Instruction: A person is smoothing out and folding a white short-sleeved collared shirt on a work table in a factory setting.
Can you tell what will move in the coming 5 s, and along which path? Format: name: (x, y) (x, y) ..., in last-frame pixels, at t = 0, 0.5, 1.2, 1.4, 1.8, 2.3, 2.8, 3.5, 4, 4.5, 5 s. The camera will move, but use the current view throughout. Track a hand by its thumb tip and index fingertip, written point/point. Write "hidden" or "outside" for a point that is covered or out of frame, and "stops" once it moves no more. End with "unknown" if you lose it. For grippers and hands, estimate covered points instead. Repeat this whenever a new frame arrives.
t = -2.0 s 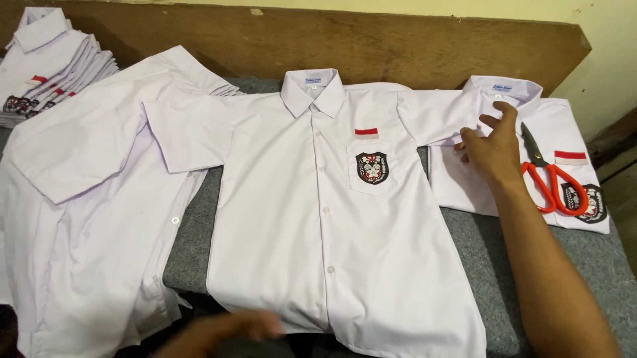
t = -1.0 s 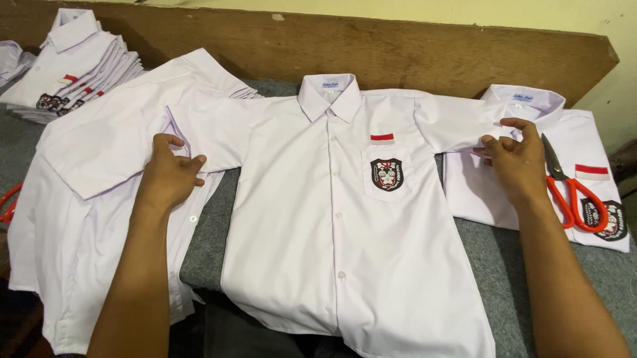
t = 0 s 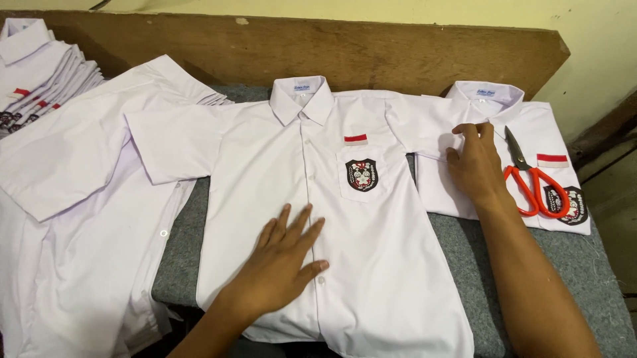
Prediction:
left hand: (322, 261)/(320, 220) (327, 273)/(318, 226) (344, 286)/(319, 235) (345, 289)/(318, 232) (342, 286)/(316, 232) (276, 150)/(261, 127) (266, 129)/(245, 114) (273, 119)/(256, 88) (276, 107)/(265, 104) (282, 105)/(284, 102) (285, 103)/(285, 96)
right hand: (451, 152)/(456, 132) (390, 158)/(385, 143) (292, 114)/(307, 110) (297, 108)/(310, 106) (293, 112)/(303, 108) (341, 138)/(362, 124) (335, 119)/(344, 106) (332, 114)/(331, 101) (322, 110)/(338, 97) (323, 110)/(332, 105) (314, 101)/(317, 88)

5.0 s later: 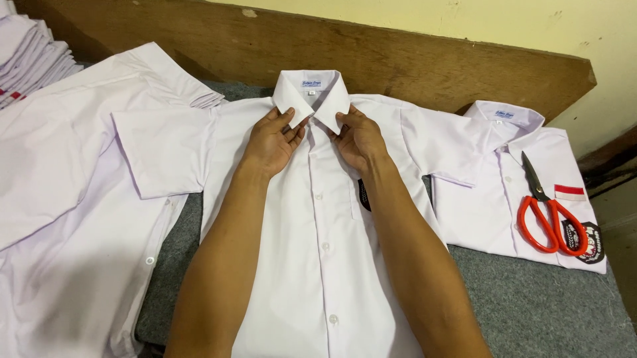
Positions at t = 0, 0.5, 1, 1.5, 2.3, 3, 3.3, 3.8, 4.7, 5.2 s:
left hand: (297, 111)/(296, 102) (304, 122)/(301, 107) (296, 103)/(261, 101) (286, 109)/(289, 91) (300, 126)/(302, 80) (299, 129)/(308, 113) (306, 138)/(308, 107) (309, 142)/(303, 109) (310, 142)/(301, 125) (310, 138)/(311, 133)
right hand: (331, 111)/(334, 97) (333, 118)/(341, 101) (335, 102)/(356, 97) (346, 108)/(350, 93) (333, 124)/(336, 81) (330, 119)/(323, 109) (321, 134)/(314, 116) (323, 117)/(323, 110) (320, 137)/(321, 111) (323, 132)/(321, 110)

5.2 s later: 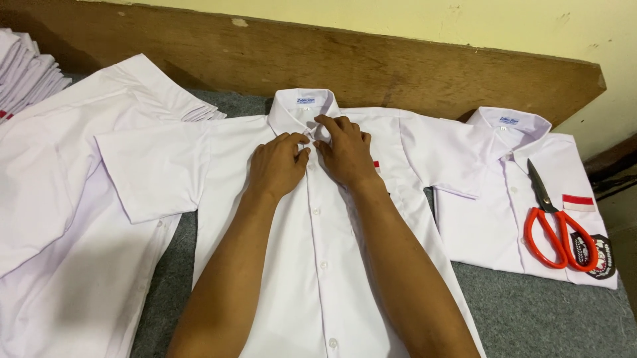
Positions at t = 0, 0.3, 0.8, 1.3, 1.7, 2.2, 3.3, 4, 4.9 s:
left hand: (305, 150)/(306, 144) (306, 150)/(305, 140) (280, 138)/(258, 116) (280, 121)/(279, 113) (289, 135)/(278, 118) (284, 130)/(276, 113) (288, 111)/(286, 112) (274, 114)/(272, 98) (301, 112)/(292, 114)
right hand: (319, 142)/(316, 120) (319, 143)/(317, 119) (328, 138)/(343, 106) (349, 115)/(351, 110) (339, 123)/(335, 130) (333, 119)/(334, 130) (339, 114)/(340, 126) (336, 109)/(348, 104) (311, 124)/(313, 112)

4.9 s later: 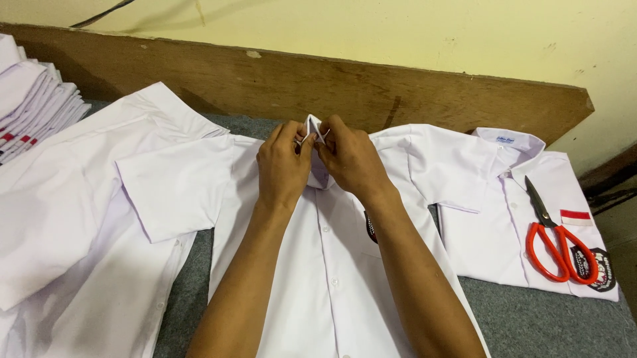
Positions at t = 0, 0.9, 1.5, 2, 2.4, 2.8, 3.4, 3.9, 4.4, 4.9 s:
left hand: (312, 137)/(304, 138) (289, 143)/(288, 133) (286, 157)/(289, 136) (284, 134)/(276, 116) (302, 145)/(303, 123) (304, 162)/(311, 127) (312, 153)/(316, 148) (298, 165)/(283, 143) (285, 133)/(287, 142) (298, 147)/(285, 129)
right hand: (322, 147)/(323, 136) (339, 150)/(338, 130) (356, 140)/(348, 128) (327, 155)/(321, 143) (331, 157)/(322, 150) (325, 154)/(323, 147) (329, 146)/(330, 140) (333, 142)/(328, 128) (342, 146)/(351, 133) (336, 143)/(347, 132)

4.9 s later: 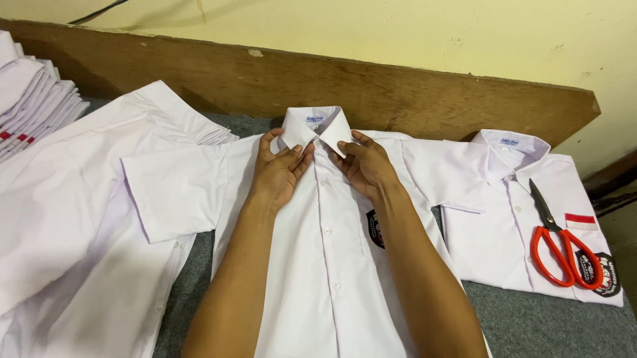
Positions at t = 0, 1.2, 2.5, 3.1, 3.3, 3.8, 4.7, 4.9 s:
left hand: (299, 148)/(286, 130) (304, 157)/(295, 117) (296, 140)/(289, 122) (299, 144)/(303, 131) (292, 144)/(295, 129) (258, 147)/(262, 123) (254, 131)/(257, 128) (262, 139)/(265, 135)
right hand: (338, 144)/(349, 134) (341, 148)/(345, 129) (345, 142)/(343, 123) (339, 145)/(337, 133) (347, 140)/(346, 134) (381, 143)/(376, 130) (409, 124)/(406, 119) (396, 121)/(389, 115)

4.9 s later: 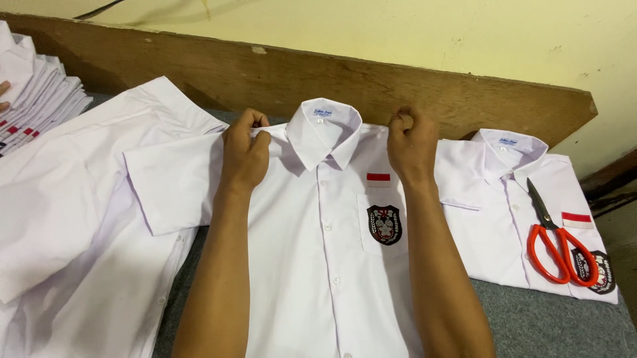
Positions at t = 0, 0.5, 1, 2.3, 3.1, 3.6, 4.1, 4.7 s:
white short-sleeved collared shirt: (332, 259) (332, 259) (333, 259) (331, 258) (333, 263) (333, 263) (333, 263) (323, 249)
left hand: (264, 136)/(267, 131) (277, 130)/(278, 131) (284, 126)/(283, 133) (213, 108)/(202, 111) (143, 104)/(131, 70) outside/(226, 345) outside (359, 131)/(339, 126)
right hand: (397, 119)/(390, 113) (317, 147)/(318, 153) (323, 138)/(321, 151) (356, 109)/(361, 113) (349, 117)/(348, 110) (389, 96)/(386, 88) (437, 103)/(433, 103) (461, 150)/(492, 145)

